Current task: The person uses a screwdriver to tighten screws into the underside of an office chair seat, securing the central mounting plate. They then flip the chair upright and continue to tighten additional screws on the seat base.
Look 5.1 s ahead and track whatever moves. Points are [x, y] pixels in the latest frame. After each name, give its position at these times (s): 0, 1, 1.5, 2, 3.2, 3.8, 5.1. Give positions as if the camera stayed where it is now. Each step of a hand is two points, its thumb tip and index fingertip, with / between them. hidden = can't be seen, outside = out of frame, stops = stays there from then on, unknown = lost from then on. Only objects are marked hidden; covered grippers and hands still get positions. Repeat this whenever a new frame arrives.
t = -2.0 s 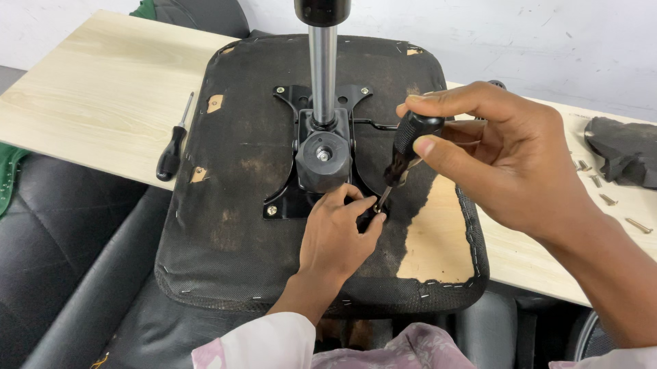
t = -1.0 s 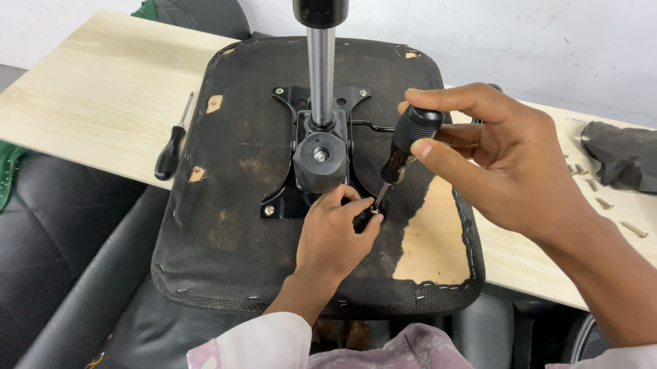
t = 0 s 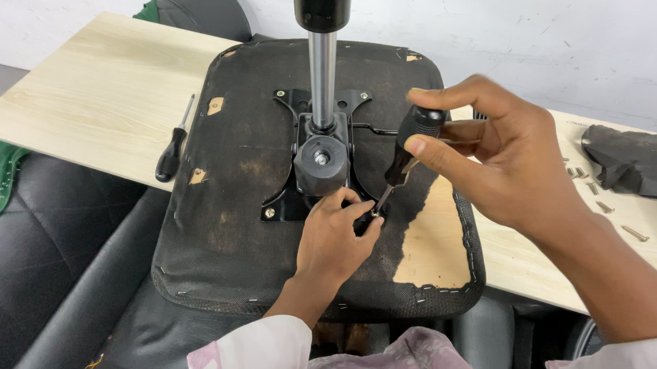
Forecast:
right hand: [420, 144]/[415, 110] [419, 144]/[412, 103] [418, 143]/[424, 102] [420, 147]/[407, 113] [417, 139]/[415, 98] [422, 141]/[415, 108] [408, 153]/[417, 112]

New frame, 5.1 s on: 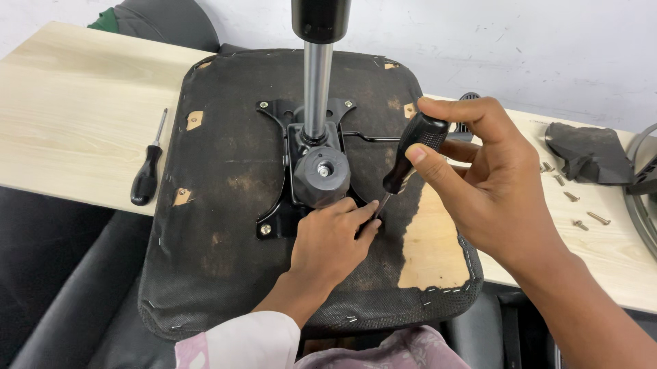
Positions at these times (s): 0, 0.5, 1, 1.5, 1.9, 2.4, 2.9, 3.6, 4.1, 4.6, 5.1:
black-handled screwdriver with ribbed grip: [404, 164] [400, 164] [394, 163] [393, 159] [386, 164] [404, 169] [407, 171] [400, 173] [383, 175] [408, 174] [409, 175]
right hand: [416, 155]/[422, 115] [413, 145]/[414, 104] [423, 143]/[408, 99] [420, 135]/[413, 93] [408, 142]/[399, 98] [428, 152]/[440, 109] [425, 160]/[447, 122] [434, 156]/[435, 118] [394, 159]/[399, 119] [426, 156]/[453, 130] [423, 160]/[450, 134]

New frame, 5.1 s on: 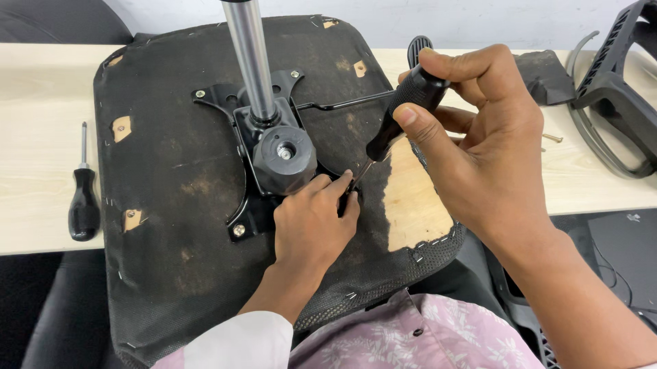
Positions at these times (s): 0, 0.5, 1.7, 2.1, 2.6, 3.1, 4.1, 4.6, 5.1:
left hand: [354, 195]/[348, 173] [356, 195]/[352, 172] [362, 198]/[354, 172] [361, 197]/[353, 172] [362, 197]/[354, 173] [362, 197]/[351, 175] [356, 192]/[350, 188] stops
right hand: [403, 109]/[428, 74] [390, 111]/[409, 72] [409, 104]/[424, 59] [405, 102]/[432, 66] [408, 106]/[423, 72] [419, 108]/[443, 70] [418, 93]/[433, 54] [402, 109]/[413, 61] [415, 96]/[424, 48]

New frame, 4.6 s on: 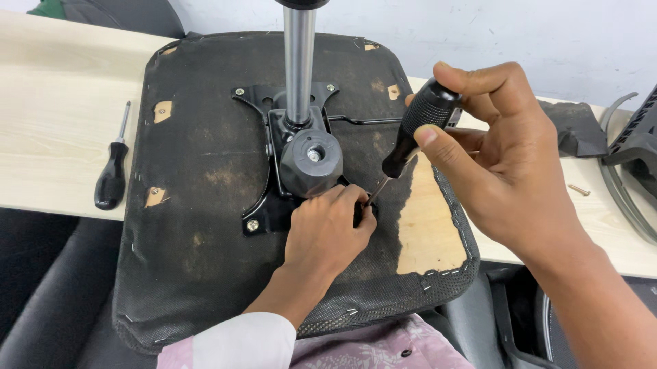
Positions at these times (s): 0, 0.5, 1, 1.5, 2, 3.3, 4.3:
right hand: [427, 134]/[444, 90] [441, 123]/[456, 80] [422, 116]/[448, 81] [406, 128]/[434, 89] [409, 123]/[430, 81] [409, 114]/[434, 87] [414, 116]/[447, 86]

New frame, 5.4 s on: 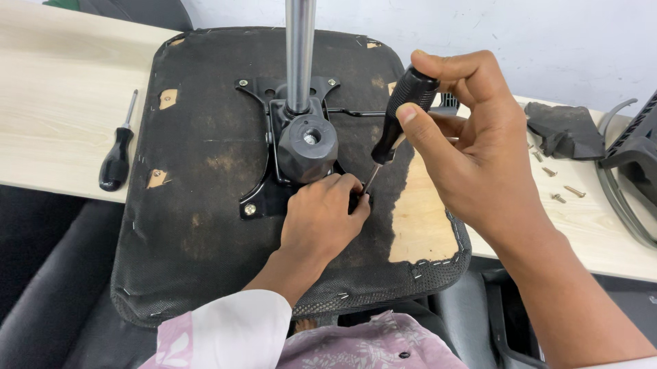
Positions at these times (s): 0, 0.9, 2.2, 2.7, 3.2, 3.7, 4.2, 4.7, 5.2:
black-handled screwdriver with ribbed grip: [393, 131] [391, 128] [390, 124] [398, 126] [401, 124] [408, 125] [403, 128] [390, 132] [393, 131]
right hand: [402, 104]/[415, 63] [398, 109]/[418, 69] [391, 104]/[419, 55] [405, 107]/[434, 58] [427, 98]/[437, 58] [440, 104]/[443, 68] [423, 109]/[430, 64] [394, 113]/[419, 79] [420, 102]/[422, 75]

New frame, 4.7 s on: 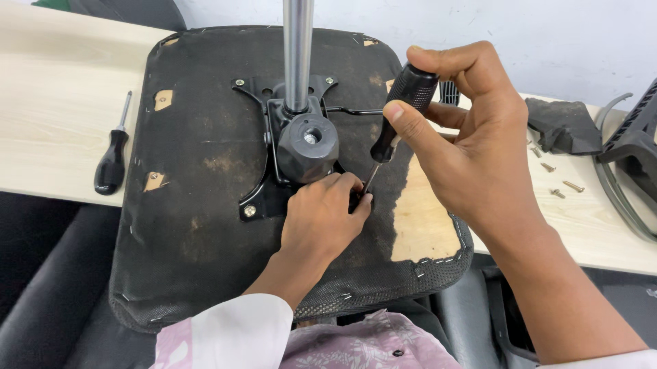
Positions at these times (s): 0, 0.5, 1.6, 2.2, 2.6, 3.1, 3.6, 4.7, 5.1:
black-handled screwdriver with ribbed grip: [392, 130] [395, 129] [413, 131] [411, 130] [409, 129] [419, 128] [422, 119] [447, 183] [458, 185]
left hand: [367, 197]/[356, 192] [366, 197]/[356, 194] [364, 204]/[357, 191] [364, 203]/[356, 190] [364, 202]/[357, 188] [365, 202]/[356, 188] [366, 200]/[361, 190] [371, 198]/[365, 199] [420, 189]/[403, 207]
right hand: [396, 111]/[420, 77] [422, 99]/[423, 73] [419, 109]/[449, 54] [422, 118]/[448, 57] [412, 111]/[443, 47] [409, 112]/[456, 65] [437, 100]/[481, 19] [491, 160]/[478, 169] [498, 161]/[483, 175]

